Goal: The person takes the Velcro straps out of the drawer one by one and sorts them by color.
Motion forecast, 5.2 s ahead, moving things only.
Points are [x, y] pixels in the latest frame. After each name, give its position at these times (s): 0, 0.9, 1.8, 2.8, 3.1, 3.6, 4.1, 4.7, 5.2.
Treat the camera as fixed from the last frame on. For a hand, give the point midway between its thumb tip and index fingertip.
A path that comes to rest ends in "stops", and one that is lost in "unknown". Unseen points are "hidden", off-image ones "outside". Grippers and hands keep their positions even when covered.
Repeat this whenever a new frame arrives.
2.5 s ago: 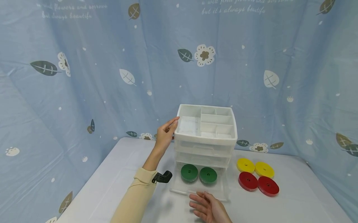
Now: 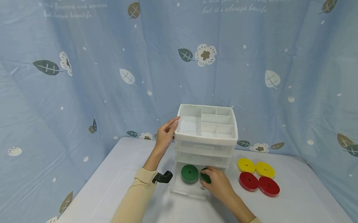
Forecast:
green Velcro roll: [206, 176] [206, 177] [207, 177] [240, 180] [250, 190] [252, 199] [251, 199] [250, 196] [249, 197]
right hand: [200, 179] [201, 183] [202, 181] [232, 181] [243, 192] [246, 203] stops

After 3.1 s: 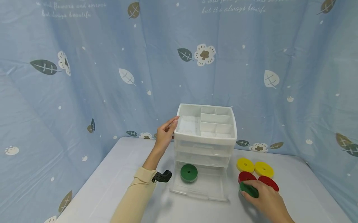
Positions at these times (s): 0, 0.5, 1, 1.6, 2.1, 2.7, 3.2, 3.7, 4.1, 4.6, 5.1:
green Velcro roll: [249, 190] [251, 198] [250, 198] [249, 194] [247, 196] stops
right hand: [242, 192] [245, 202] [244, 203] [244, 203] [244, 204] [236, 194] [208, 178] [190, 176] [184, 175] stops

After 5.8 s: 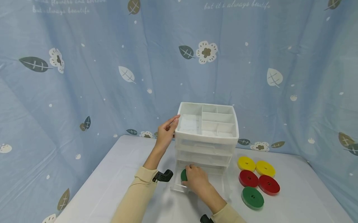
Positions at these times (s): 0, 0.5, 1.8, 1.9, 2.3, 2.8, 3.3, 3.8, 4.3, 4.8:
green Velcro roll: [185, 175] [186, 176] [206, 176] [210, 177] [240, 181] [270, 197] [271, 203] [269, 200] [266, 199] [276, 203]
right hand: [182, 179] [181, 178] [200, 178] [205, 179] [235, 183] [267, 205] [269, 211] [266, 207] [263, 207] [242, 200]

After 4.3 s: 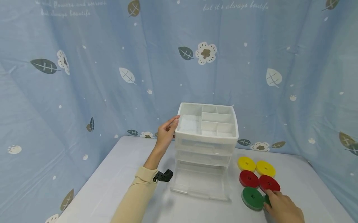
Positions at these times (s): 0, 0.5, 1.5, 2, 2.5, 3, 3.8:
clear plastic drawer: [200, 183] [200, 183] [200, 183] [200, 183] [201, 183] [201, 182] [202, 172]
green Velcro roll: [268, 200] [279, 204] stops
right hand: [265, 208] [244, 201] [201, 203] [200, 198] [200, 197] [200, 194] [202, 180]

